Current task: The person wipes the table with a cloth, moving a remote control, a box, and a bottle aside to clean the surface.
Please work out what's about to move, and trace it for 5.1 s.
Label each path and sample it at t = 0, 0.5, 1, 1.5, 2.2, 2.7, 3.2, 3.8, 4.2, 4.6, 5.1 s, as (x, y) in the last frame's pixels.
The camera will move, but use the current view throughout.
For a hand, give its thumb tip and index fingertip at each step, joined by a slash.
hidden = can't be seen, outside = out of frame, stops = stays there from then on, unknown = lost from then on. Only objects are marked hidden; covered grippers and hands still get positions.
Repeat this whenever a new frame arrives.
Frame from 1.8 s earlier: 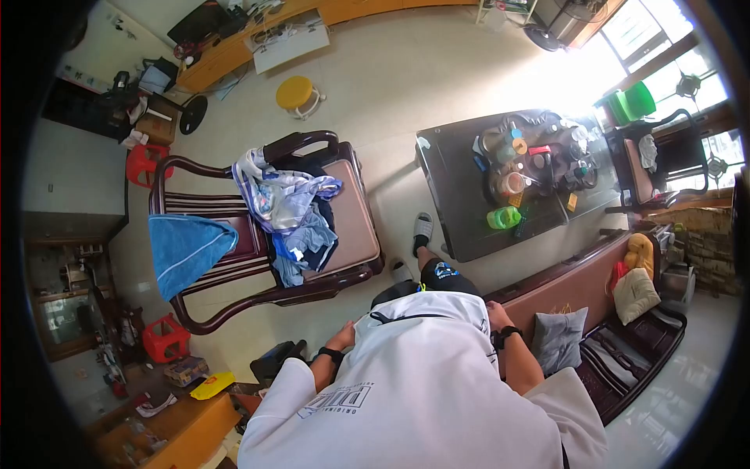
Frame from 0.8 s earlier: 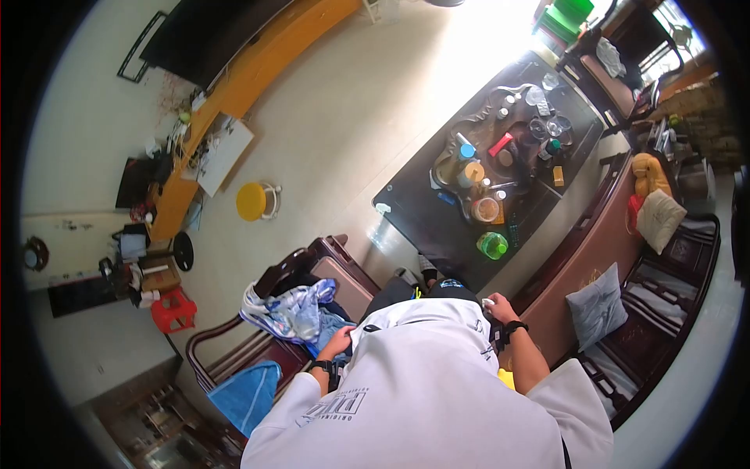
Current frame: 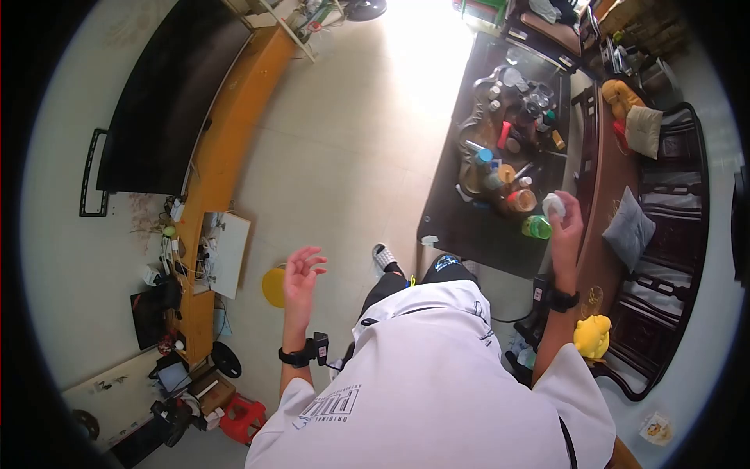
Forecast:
crumpled white tissue: (553, 206) (478, 90) outside hidden hidden outside (502, 30) (479, 53) (475, 65) (476, 71) (471, 77)
left hand: (314, 269)/(309, 246) (207, 139)/(211, 107) unknown
right hand: (550, 210)/(555, 194) (474, 98)/(479, 79) outside unknown

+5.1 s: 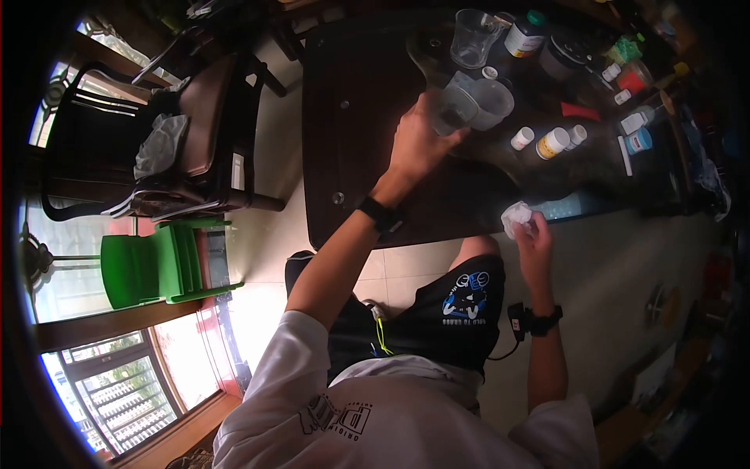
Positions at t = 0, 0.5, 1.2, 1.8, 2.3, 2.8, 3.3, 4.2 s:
crumpled white tissue: (517, 218) (504, 212) (384, 215) (341, 169) (335, 183) (331, 225) (312, 168) (320, 178)
left hand: (464, 132)/(439, 93) (472, 134)/(448, 95) (388, 230)/(385, 209) (337, 169)/(336, 162) (338, 191)/(329, 177) (321, 240)/(329, 223) (297, 190)/(313, 163) (315, 200)/(320, 180)
right hand: (515, 223)/(518, 215) (503, 224)/(508, 210) (417, 235)/(412, 217) (356, 277)/(353, 254) (341, 296)/(338, 291) (381, 288)/(376, 284) (426, 240)/(421, 237) (522, 223)/(556, 205)

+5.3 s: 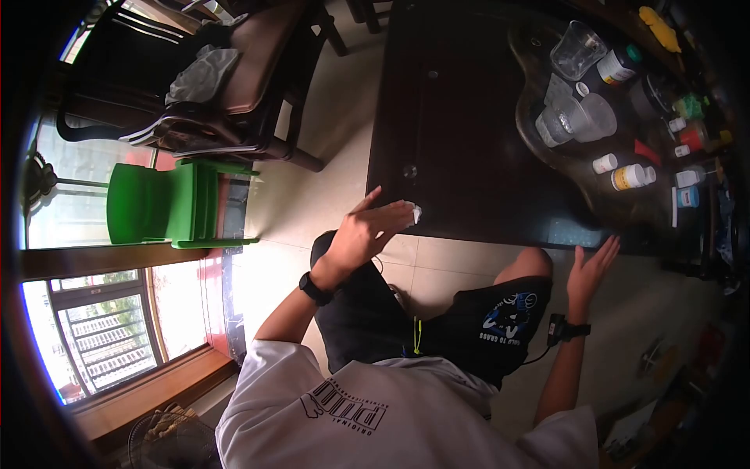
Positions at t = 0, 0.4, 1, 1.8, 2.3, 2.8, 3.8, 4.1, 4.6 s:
crumpled white tissue: (415, 213) (412, 145) (403, 67) (397, 66) (424, 73) (438, 149) (424, 74) (432, 81) (455, 140)
left hand: (398, 226)/(412, 214) (399, 142)/(408, 142) (395, 69)/(398, 60) (383, 71)/(396, 64) (406, 72)/(417, 66) (424, 155)/(437, 146) (420, 73)/(425, 66) (424, 84)/(429, 79) (440, 144)/(455, 137)

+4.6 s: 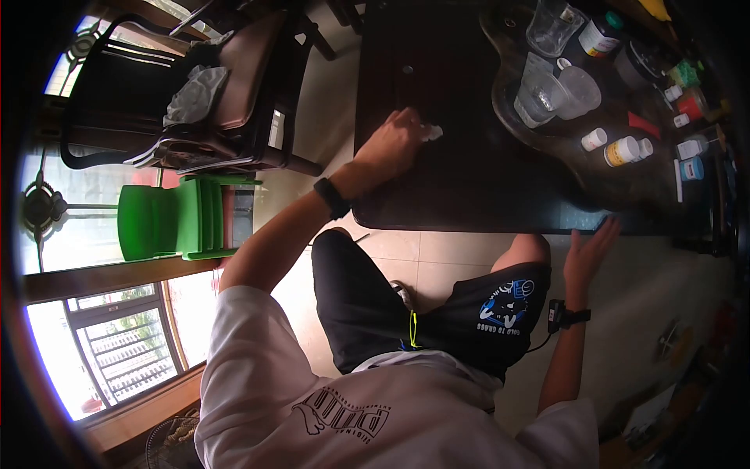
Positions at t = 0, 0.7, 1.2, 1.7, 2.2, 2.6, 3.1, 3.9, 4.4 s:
crumpled white tissue: (431, 132) (441, 199) (426, 89) (436, 120) (445, 174) (446, 167) (452, 128) (455, 130) (444, 94)
left hand: (417, 138)/(431, 130) (417, 211)/(442, 194) (406, 102)/(418, 85) (402, 133)/(428, 113) (441, 213)/(442, 171) (416, 183)/(441, 161) (452, 141)/(444, 127) (463, 169)/(451, 121) (460, 130)/(438, 87)
right hand: (575, 227)/(612, 217) (575, 228)/(612, 217) (575, 228)/(612, 217) (575, 228)/(611, 217) (575, 228)/(612, 216) (575, 228)/(612, 216) (575, 229)/(612, 216) (581, 231)/(604, 218) (517, 214)/(538, 184)

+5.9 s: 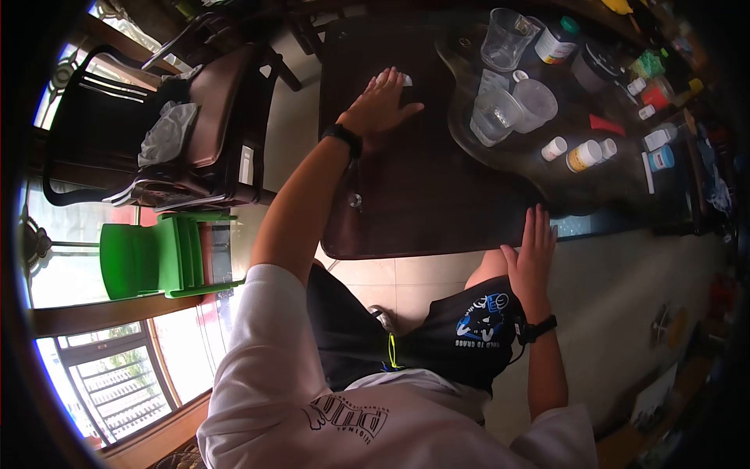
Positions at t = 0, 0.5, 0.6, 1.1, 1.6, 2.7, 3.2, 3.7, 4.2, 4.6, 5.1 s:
crumpled white tissue: (404, 80) (434, 153) (436, 166) (426, 234) (402, 214) (407, 231) (403, 230) (495, 206) (419, 221) (473, 206) (334, 245)
left hand: (421, 108)/(400, 73) (441, 210)/(441, 149) (441, 225)/(443, 162) (418, 285)/(433, 232) (377, 217)/(401, 204) (374, 239)/(407, 219) (363, 233)/(364, 185) (320, 238)/(314, 207) (321, 234)/(316, 206) (315, 232)/(316, 207) (313, 240)/(317, 209)

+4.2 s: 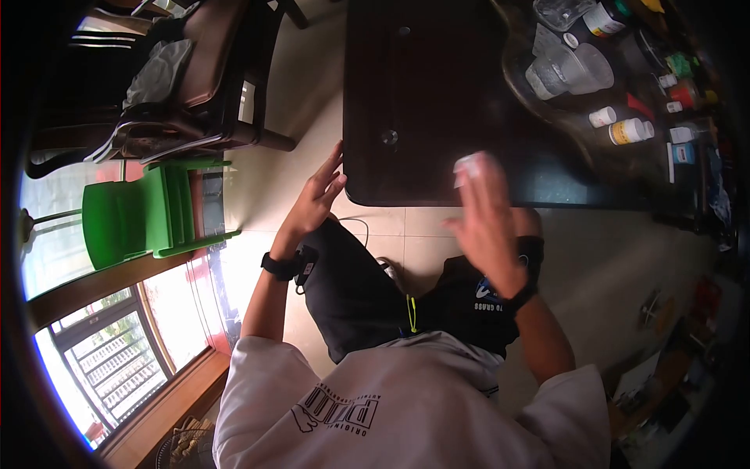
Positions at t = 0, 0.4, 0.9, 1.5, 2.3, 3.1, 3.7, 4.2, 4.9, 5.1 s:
crumpled white tissue: (468, 168) (525, 159) (366, 189) (594, 205) (586, 178) (439, 189) (444, 178) (576, 200) (387, 233) (478, 255)
left hand: (346, 175)/(339, 143) (339, 173)/(339, 144) (334, 183)/(339, 146) (331, 189)/(341, 148) (331, 191)/(339, 150) (325, 202)/(340, 149) (325, 206)/(341, 150) (326, 207)/(340, 148) (310, 224)/(333, 167) (245, 271)/(264, 199)
right hand: (444, 222)/(467, 167) (486, 182)/(527, 149) (349, 243)/(358, 188) (563, 199)/(581, 173) (559, 187)/(593, 175) (444, 202)/(442, 194) (433, 195)/(435, 172) (574, 204)/(577, 193) (401, 245)/(391, 231) (489, 262)/(485, 260)

